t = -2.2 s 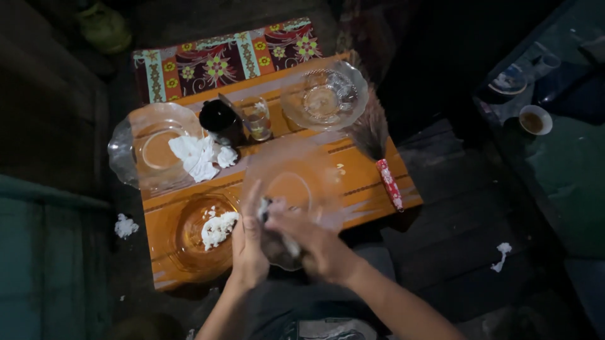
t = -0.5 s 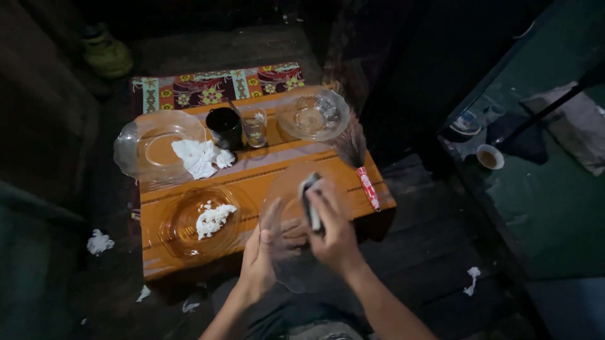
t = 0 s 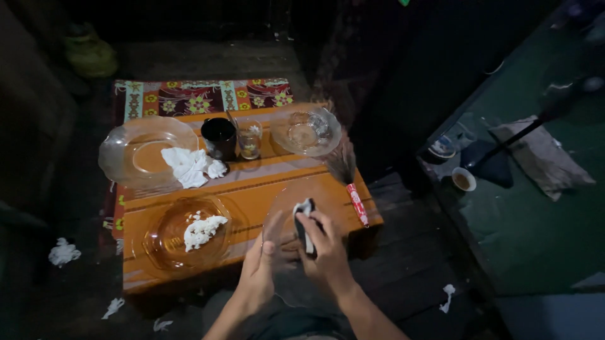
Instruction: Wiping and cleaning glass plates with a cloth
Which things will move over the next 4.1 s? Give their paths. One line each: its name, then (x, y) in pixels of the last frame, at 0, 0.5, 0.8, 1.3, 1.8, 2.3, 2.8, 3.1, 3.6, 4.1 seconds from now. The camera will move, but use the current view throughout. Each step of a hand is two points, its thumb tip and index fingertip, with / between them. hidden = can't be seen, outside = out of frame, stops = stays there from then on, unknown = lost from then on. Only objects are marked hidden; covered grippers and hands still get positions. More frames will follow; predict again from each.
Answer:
clear scalloped glass plate: (304, 241) (299, 233) (303, 226) (291, 226) (286, 219) (286, 204) (291, 203) (296, 205) (287, 208) (289, 210)
black and white striped cloth: (304, 225) (303, 220) (301, 219) (278, 230) (283, 203) (293, 189) (276, 209) (274, 211) (288, 175) (271, 210)
left hand: (270, 243)/(282, 213) (266, 231)/(276, 208) (266, 223)/(281, 202) (255, 225)/(266, 204) (249, 219)/(262, 197) (256, 210)/(266, 185) (259, 209)/(265, 190) (260, 211)/(267, 194) (249, 215)/(258, 193) (259, 215)/(265, 197)
right hand: (300, 240)/(298, 215) (298, 235)/(295, 211) (298, 237)/(296, 211) (284, 258)/(272, 228) (282, 220)/(284, 193) (284, 208)/(291, 178) (271, 233)/(267, 205) (270, 238)/(264, 210) (279, 191)/(286, 160) (263, 242)/(265, 201)

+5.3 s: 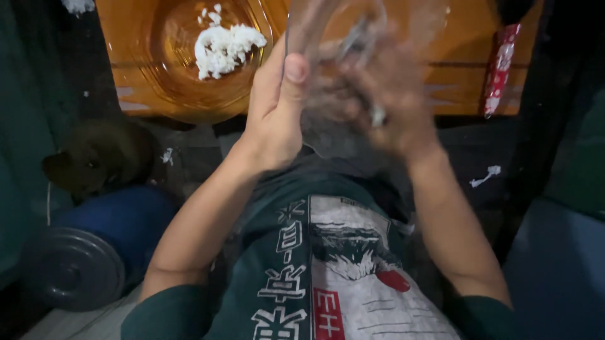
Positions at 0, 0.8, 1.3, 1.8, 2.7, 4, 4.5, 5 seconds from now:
clear scalloped glass plate: (354, 61) (374, 57) (352, 54) (344, 40) (321, 109) (354, 71) stops
black and white striped cloth: (361, 68) (408, 32) (366, 28) (339, 37) (294, 132) (321, 35) (319, 57) (318, 54)
left hand: (295, 66)/(323, 4) (343, 78)/outside (296, 102)/(304, 14) (268, 87)/(298, 12) (253, 115)/(288, 71) (262, 81)/(314, 30) (267, 82)/(304, 28) (274, 78)/(307, 22)
right hand: (348, 105)/(344, 65) (385, 63)/outside (345, 75)/(359, 11) (319, 80)/(332, 15) (295, 159)/(282, 129) (331, 61)/(308, 19) (334, 93)/(304, 50) (335, 92)/(308, 46)

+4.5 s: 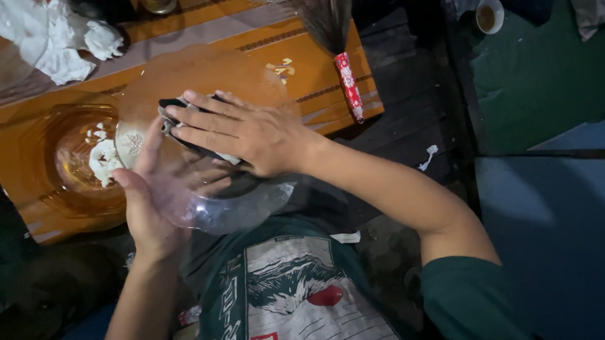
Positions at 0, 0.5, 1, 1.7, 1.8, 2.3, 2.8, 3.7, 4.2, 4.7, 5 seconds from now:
clear scalloped glass plate: (209, 139) (209, 137) (226, 140) (291, 152) (304, 163) (244, 127) (234, 135) (221, 117) (233, 126) (234, 134) (231, 130)
black and white striped cloth: (194, 130) (193, 128) (227, 100) (367, 172) (397, 167) (289, 96) (212, 113) (190, 109) (187, 151) (227, 152) (227, 148)
left hand: (118, 175)/(165, 116) (120, 170)/(164, 112) (139, 167)/(182, 112) (166, 171)/(162, 115) (177, 183)/(128, 115) (204, 160)/(230, 163) (172, 166)/(226, 162) (157, 168)/(209, 158) (204, 145)/(206, 153) (223, 149)/(217, 179) (224, 151)/(222, 185)
right hand: (224, 151)/(175, 131) (227, 149)/(177, 127) (225, 127)/(211, 80) (324, 176)/(333, 162) (359, 194)/(379, 156) (275, 167)/(294, 115) (228, 163)/(208, 108) (208, 199)/(177, 147) (211, 173)/(186, 112) (313, 135)/(292, 42) (348, 15)/outside

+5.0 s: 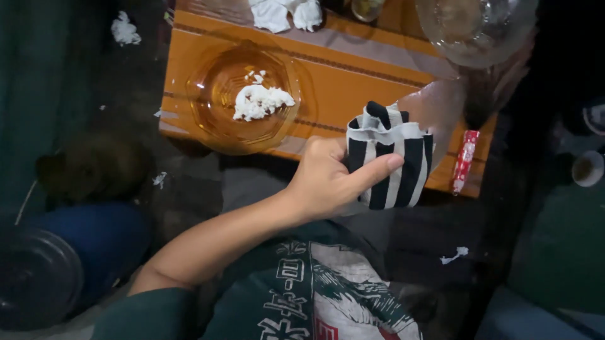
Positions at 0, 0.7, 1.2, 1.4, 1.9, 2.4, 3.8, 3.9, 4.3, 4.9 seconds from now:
clear scalloped glass plate: (405, 146) (404, 154) (408, 155) (412, 159) (383, 151) (399, 151) (399, 137) (410, 149) (401, 153) (404, 149)
black and white striped cloth: (389, 158) (390, 164) (394, 165) (394, 169) (368, 148) (394, 143) (375, 131) (388, 139) (439, 141) (489, 123)
left hand: (388, 159)/(360, 181) (391, 167)/(364, 191) (395, 169)/(345, 188) (392, 168)/(366, 188) (375, 148)/(351, 166) (351, 137)/(339, 160) (385, 211)/(379, 182) (385, 229)/(393, 188) (338, 194)/(350, 119) (345, 149)/(355, 86)
right hand: (585, 125)/(604, 60) (515, 104)/(549, 60) unknown

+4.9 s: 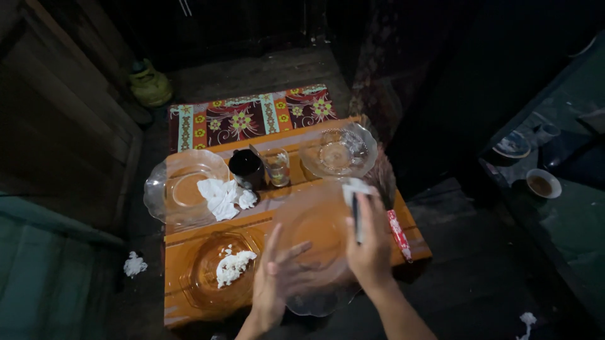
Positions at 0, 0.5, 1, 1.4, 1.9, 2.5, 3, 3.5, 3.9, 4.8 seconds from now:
black and white striped cloth: (357, 208) (314, 217) (289, 243) (300, 249) (305, 212) (293, 249) (296, 215) (294, 242) (295, 244) (310, 240)
left hand: (273, 266)/(279, 225) (284, 260)/(284, 229) (282, 247)/(290, 228) (283, 248)/(294, 230) (276, 237)/(292, 226) (279, 238)/(287, 224) (277, 234)/(288, 221) (276, 238)/(286, 224) stops
right hand: (349, 219)/(361, 196) (304, 247)/(310, 212) (299, 262)/(290, 234) (317, 263)/(298, 247) (306, 231)/(298, 209) (305, 265)/(289, 247) (299, 235)/(288, 212) (303, 261)/(292, 235) (301, 260)/(289, 233) (313, 257)/(304, 231)

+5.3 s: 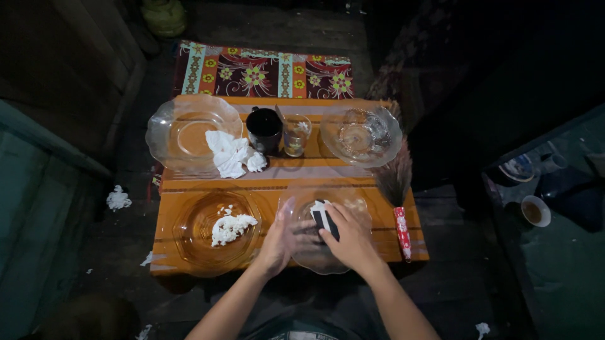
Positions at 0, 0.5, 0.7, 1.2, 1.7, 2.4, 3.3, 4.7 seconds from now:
right hand: (320, 233)/(322, 208) (317, 229)/(324, 199) (317, 229)/(325, 198) (318, 229)/(325, 197) (318, 231)/(326, 197) (319, 229)/(326, 196) (319, 229)/(326, 196) (313, 245)/(323, 208)

